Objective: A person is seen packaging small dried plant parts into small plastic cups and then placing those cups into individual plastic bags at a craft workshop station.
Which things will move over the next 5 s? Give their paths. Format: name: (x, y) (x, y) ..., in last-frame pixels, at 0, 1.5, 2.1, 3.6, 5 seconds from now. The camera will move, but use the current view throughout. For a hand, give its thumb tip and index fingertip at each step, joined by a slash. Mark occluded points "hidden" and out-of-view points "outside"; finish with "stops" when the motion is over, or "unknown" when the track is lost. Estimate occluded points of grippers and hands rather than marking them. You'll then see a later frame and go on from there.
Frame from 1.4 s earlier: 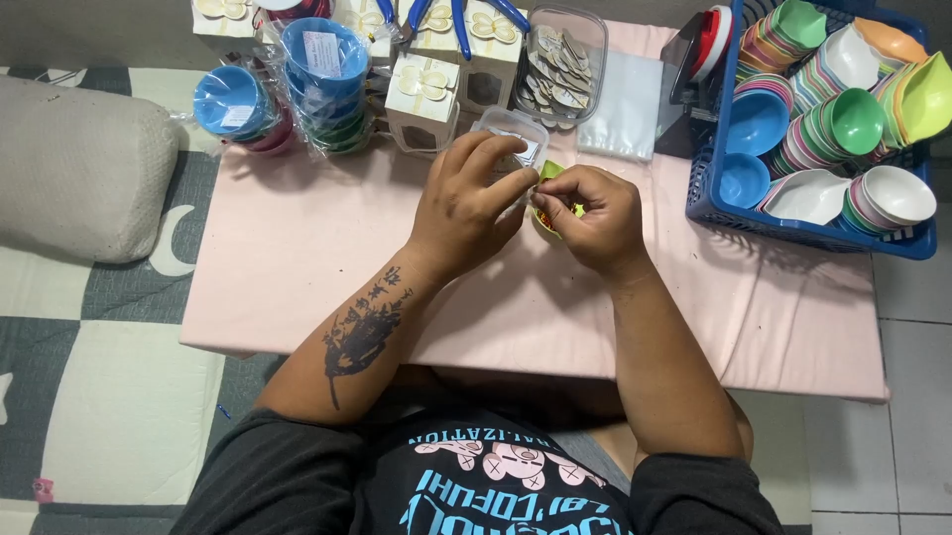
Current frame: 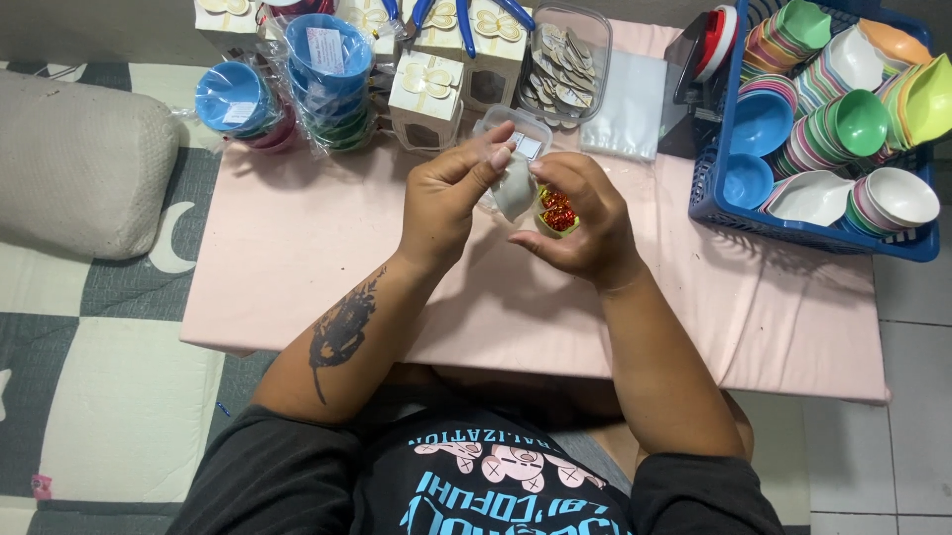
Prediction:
small white cup in a clear plastic bag: (510, 189) (524, 189) (538, 206) (492, 270) (511, 207)
left hand: (507, 151)/(515, 145) (502, 156)/(504, 148) (522, 176)/(519, 168) (540, 250)/(520, 240) (529, 196)/(536, 177)
right hand: (508, 232)/(534, 162) (492, 251)/(545, 141) (566, 194)/(515, 181) (524, 235)/(504, 220) (537, 192)/(547, 191)

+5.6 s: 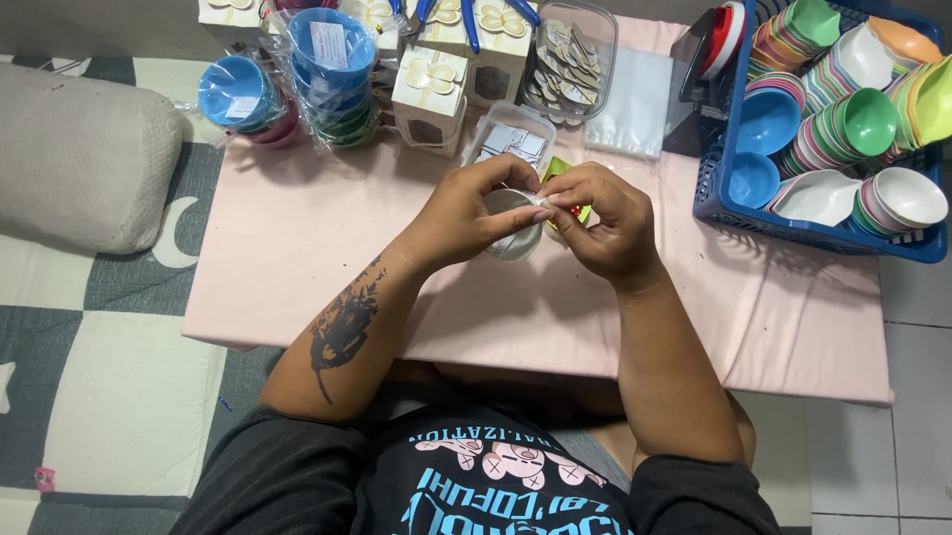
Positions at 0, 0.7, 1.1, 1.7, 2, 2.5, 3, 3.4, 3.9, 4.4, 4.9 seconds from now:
left hand: (544, 214)/(540, 189) (528, 212)/(524, 201) (532, 214)/(529, 211) (532, 213)/(527, 213) (528, 204)/(524, 203) (524, 193)/(519, 189) stops
right hand: (539, 202)/(552, 207) (538, 200)/(541, 199) (548, 190)/(545, 186) (536, 204)/(536, 194) (558, 177)/(558, 173) (574, 190)/(571, 175) (574, 187)/(573, 183) (574, 167)/(575, 164) (584, 159)/(584, 161) stops

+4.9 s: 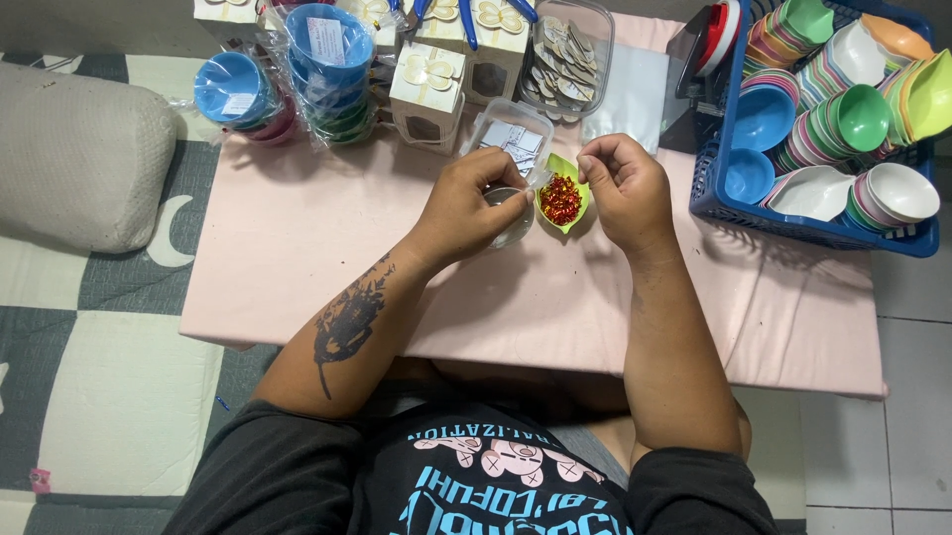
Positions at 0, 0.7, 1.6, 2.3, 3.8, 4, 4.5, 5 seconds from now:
small gold twist tie: (579, 163) (553, 178) (540, 184) (538, 182) (537, 185) (537, 187) (537, 187) hidden
left hand: (526, 193)/(521, 191) (533, 196)/(529, 192) (535, 187)/(533, 179) (534, 187)/(534, 183) (533, 186)/(529, 198) (533, 184)/(530, 198) (539, 193)/(541, 173) (543, 189)/(549, 186)
right hand: (585, 155)/(581, 156) (561, 169)/(560, 161) (543, 188)/(546, 176) (543, 179)/(550, 176) (537, 194)/(547, 185) (537, 195)/(547, 185) (541, 196)/(550, 187) (545, 191)/(557, 189)

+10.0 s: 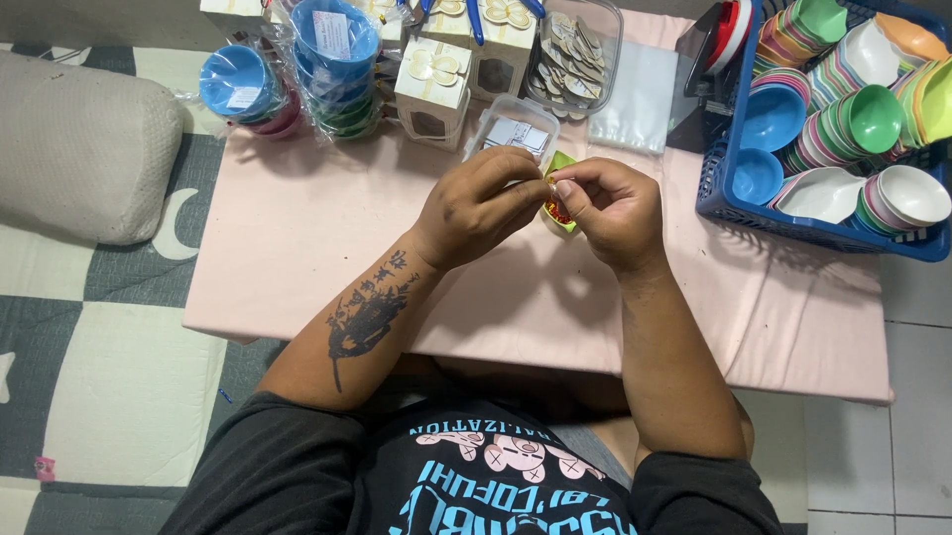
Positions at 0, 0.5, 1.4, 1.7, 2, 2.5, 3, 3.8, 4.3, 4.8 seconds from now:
small white cup in a clear plastic bag: hidden (515, 200) (521, 215) (525, 214) (529, 213) (526, 209) (528, 214) (529, 210) (528, 211) (555, 177)
left hand: (547, 181)/(551, 186) (544, 187)/(546, 182) (549, 198)/(549, 177) (552, 208)/(556, 175) (549, 204)/(557, 172) (543, 197)/(552, 161) (546, 202)/(557, 170) (548, 188)/(556, 168) (545, 192)/(546, 148) (564, 231)/(555, 122)
right hand: (560, 180)/(554, 174) (565, 177)/(559, 173) (551, 191)/(554, 180) (557, 184)/(559, 181) (562, 178)/(561, 186) (555, 182)/(554, 173) (560, 176)/(556, 184) (570, 163)/(569, 171) (556, 172)/(557, 170) (605, 152)/(601, 160)

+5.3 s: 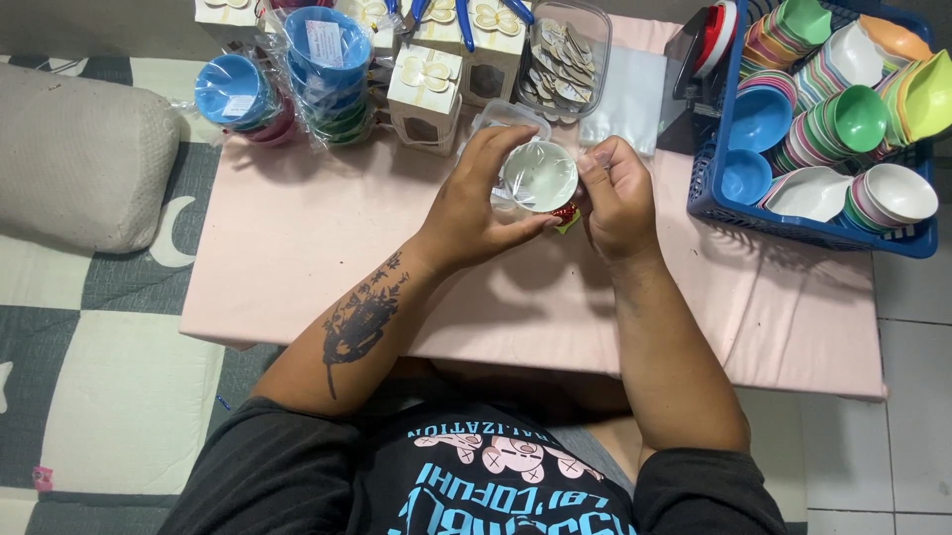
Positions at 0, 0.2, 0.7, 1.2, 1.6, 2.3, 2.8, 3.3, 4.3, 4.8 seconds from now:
small white cup in a clear plastic bag: (538, 175) (530, 190) (524, 244) (321, 131) (203, 68) (207, 67) (212, 65) (218, 64) hidden hidden
left hand: (555, 217)/(534, 124) (550, 217)/(546, 152) (523, 213)/(537, 203) (288, 127)/(279, 132) (164, 92)/(170, 103) (185, 74)/(153, 64) (246, 77)/(241, 36) (254, 81)/(252, 44) (267, 87)/(270, 51) (268, 88)/(272, 52)
right hand: (587, 155)/(585, 167) (571, 165)/(574, 180) (537, 198)/(541, 200) (555, 195)/(548, 172) (549, 198)/(542, 175) (543, 204)/(535, 184) stops

